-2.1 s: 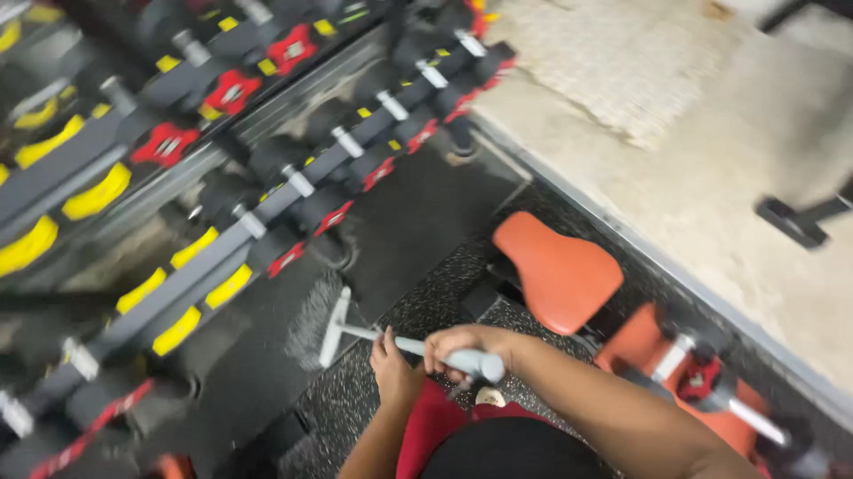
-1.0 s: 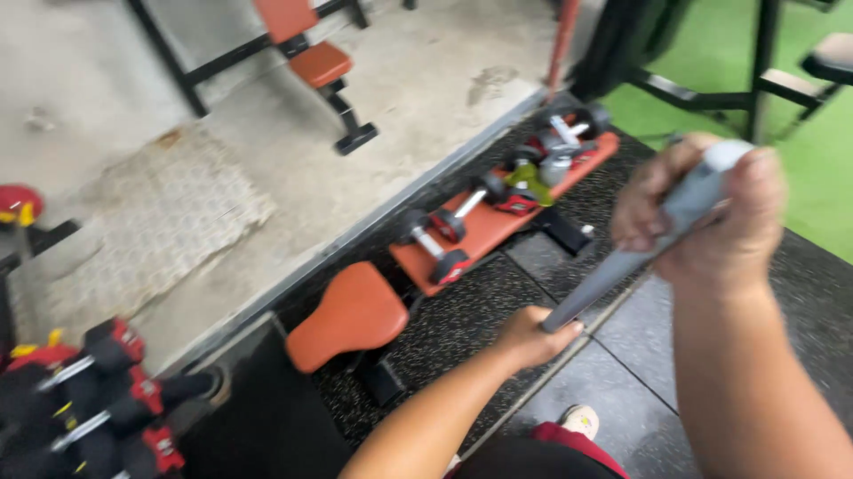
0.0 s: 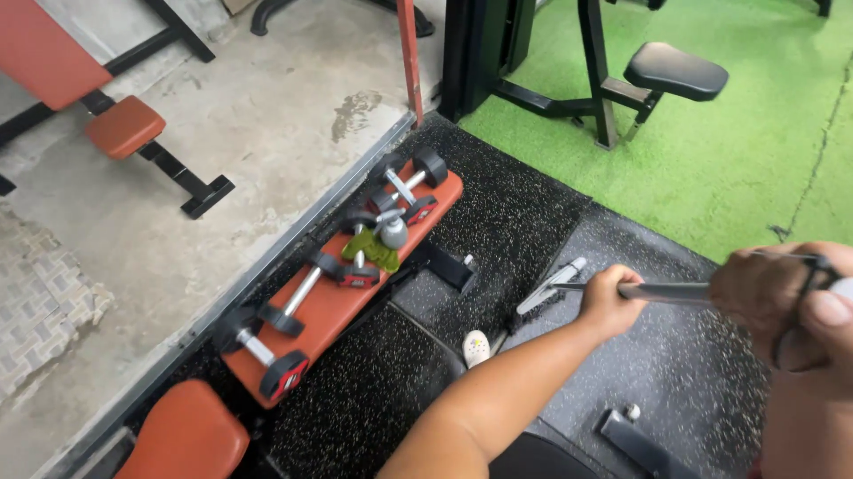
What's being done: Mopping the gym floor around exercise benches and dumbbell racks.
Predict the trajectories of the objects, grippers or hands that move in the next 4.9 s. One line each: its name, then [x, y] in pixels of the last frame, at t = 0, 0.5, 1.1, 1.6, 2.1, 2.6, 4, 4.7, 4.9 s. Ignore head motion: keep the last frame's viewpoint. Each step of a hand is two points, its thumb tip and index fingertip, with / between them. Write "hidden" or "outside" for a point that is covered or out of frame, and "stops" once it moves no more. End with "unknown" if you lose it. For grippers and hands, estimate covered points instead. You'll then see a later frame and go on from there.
grey string mop: [629, 290] [599, 152] [570, 45] [518, 5] [435, 35] [419, 42] [451, 88] [363, 76] [348, 64]
left hand: [651, 292]/[638, 287] [611, 178]/[602, 174] [556, 80]/[554, 77] [496, 51]/[495, 48] [432, 79]/[430, 74] [430, 91]/[443, 87] [479, 119]/[490, 118] [394, 111]/[402, 115] [392, 104]/[399, 109]
right hand: [810, 302]/[775, 323] [700, 67]/[684, 100] outside outside outside outside [526, 95]/[521, 96] [403, 87]/[400, 87] [389, 85]/[385, 84]

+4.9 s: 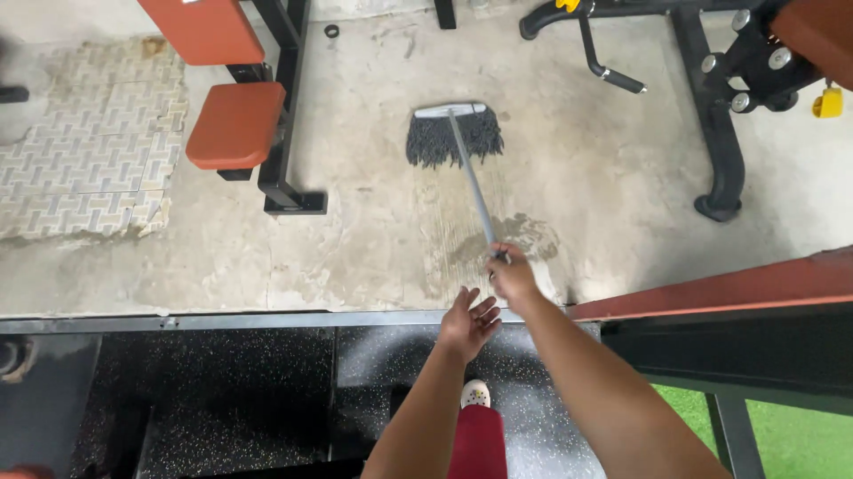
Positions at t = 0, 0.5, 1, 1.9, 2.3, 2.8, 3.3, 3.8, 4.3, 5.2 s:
grey string mop: [471, 180] [497, 243] [558, 396] [516, 256] [490, 135] [473, 111] [513, 197] [601, 306] [552, 199] [278, 192]
left hand: [463, 290]/[479, 289] [511, 318]/[515, 315] outside [528, 335]/[538, 334] [475, 237]/[470, 210] [472, 213]/[455, 185] [572, 236]/[572, 198] [721, 223]/[722, 191] [570, 202]/[565, 192] [311, 227]/[306, 208]
right hand: [488, 262]/[493, 247] [541, 359]/[539, 340] outside [545, 402]/[546, 389] [514, 225]/[513, 218] [490, 181]/[484, 173] [596, 270]/[582, 238] [786, 258]/outside unknown

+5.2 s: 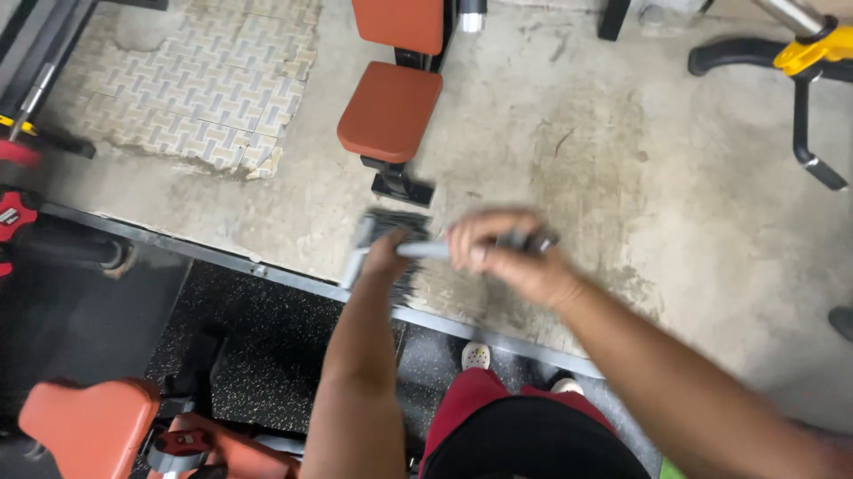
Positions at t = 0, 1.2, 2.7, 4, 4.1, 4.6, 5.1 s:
grey string mop: [411, 249] [806, 337] [432, 279] [536, 235] [530, 225] [520, 253] [530, 265]
left hand: [413, 255]/[413, 231] [799, 310]/[781, 300] [447, 275]/[456, 278] [544, 231]/[546, 233] [538, 221]/[542, 227] [520, 253]/[521, 259] [526, 261]/[525, 260]
right hand: [468, 254]/[474, 268] [845, 350]/[839, 365] [583, 382]/[546, 325] [738, 387]/[699, 327] [716, 371]/[685, 313] [665, 411]/[641, 355] [726, 423]/[680, 360]

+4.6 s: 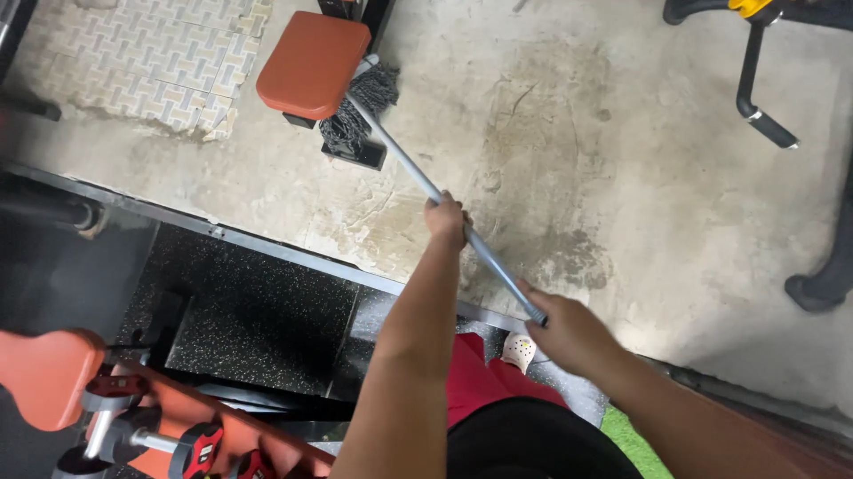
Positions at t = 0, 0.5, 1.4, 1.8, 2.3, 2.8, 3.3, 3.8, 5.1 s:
grey string mop: [424, 184] [420, 191] [411, 148] [458, 155] [560, 189] [615, 179] [570, 224] [501, 209] [522, 202]
left hand: [446, 189]/[448, 196] [443, 195]/[445, 195] [424, 155]/[427, 160] [489, 167]/[483, 171] [594, 193]/[578, 192] [631, 175]/[625, 181] [600, 242]/[604, 248] [534, 241]/[526, 238] [580, 226]/[594, 204]
right hand: [525, 327]/[514, 277] [558, 332]/[530, 275] [521, 234]/[500, 196] [624, 281]/[599, 230] [810, 369]/[750, 294] outside/[829, 327] [744, 383]/[715, 322] [586, 367]/[585, 334] [669, 234]/[677, 230]

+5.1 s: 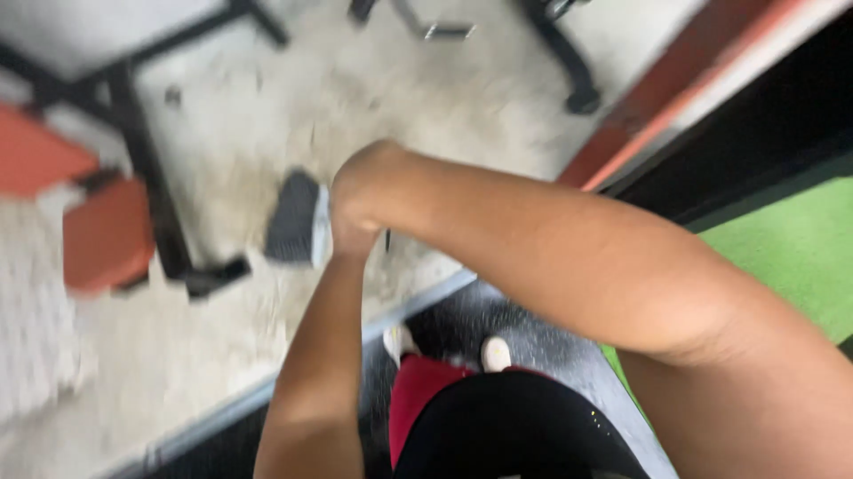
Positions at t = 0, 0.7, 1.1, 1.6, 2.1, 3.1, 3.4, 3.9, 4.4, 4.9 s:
grey string mop: [313, 224] [401, 239] [266, 302] [141, 342] [197, 291] [279, 265] [168, 324] [37, 380] [206, 282] [339, 187]
left hand: [383, 206]/[375, 184] [465, 204]/[456, 199] [340, 257]/[334, 257] [217, 288]/[213, 290] [237, 280]/[224, 277] [357, 231]/[340, 213] [244, 291]/[229, 273] [123, 361]/[115, 349] [255, 275]/[251, 267] [394, 177]/[389, 170]
right hand: [403, 164]/[410, 157] [550, 146]/[551, 141] [344, 201]/[359, 202] [144, 271]/[151, 262] [106, 253]/[120, 267] [93, 338]/[141, 314] outside outside [91, 257]/[120, 262] [137, 192]/[171, 187]

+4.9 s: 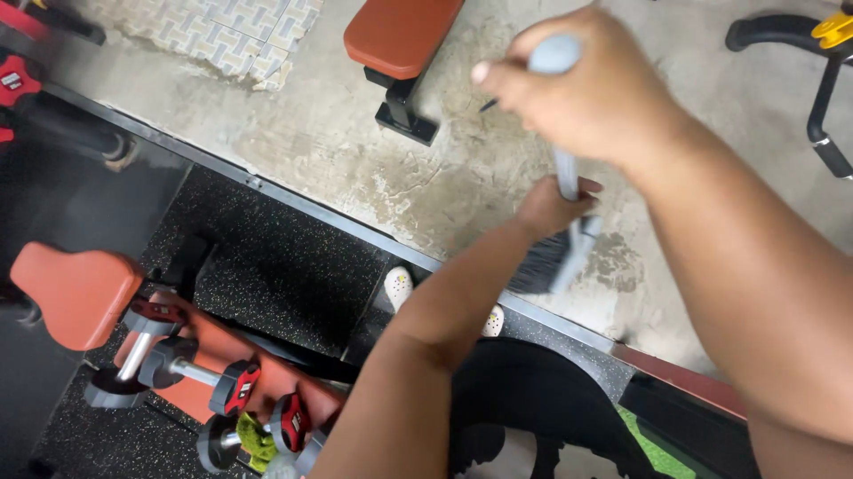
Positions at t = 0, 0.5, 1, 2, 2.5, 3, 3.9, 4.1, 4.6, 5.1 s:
grey string mop: [568, 186] [507, 209] [287, 157] [517, 157] [663, 233] [471, 181] [344, 86] [424, 111] [664, 181] [532, 177]
left hand: [591, 206]/[593, 194] [547, 218]/[549, 194] [336, 161]/[343, 137] [523, 175]/[526, 167] [681, 246]/[677, 233] [505, 195]/[509, 184] [360, 106]/[371, 95] [434, 131]/[439, 125] [674, 216]/[669, 207] [563, 196]/[566, 188]
right hand: [483, 71]/[502, 87] [342, 158]/[375, 171] [107, 65]/[161, 86] [562, 36]/[563, 50] [577, 146]/[586, 157] [345, 114]/[367, 122] [336, 25]/[359, 51] [432, 26]/[440, 46] [653, 72]/[653, 82] [408, 85]/[434, 101]

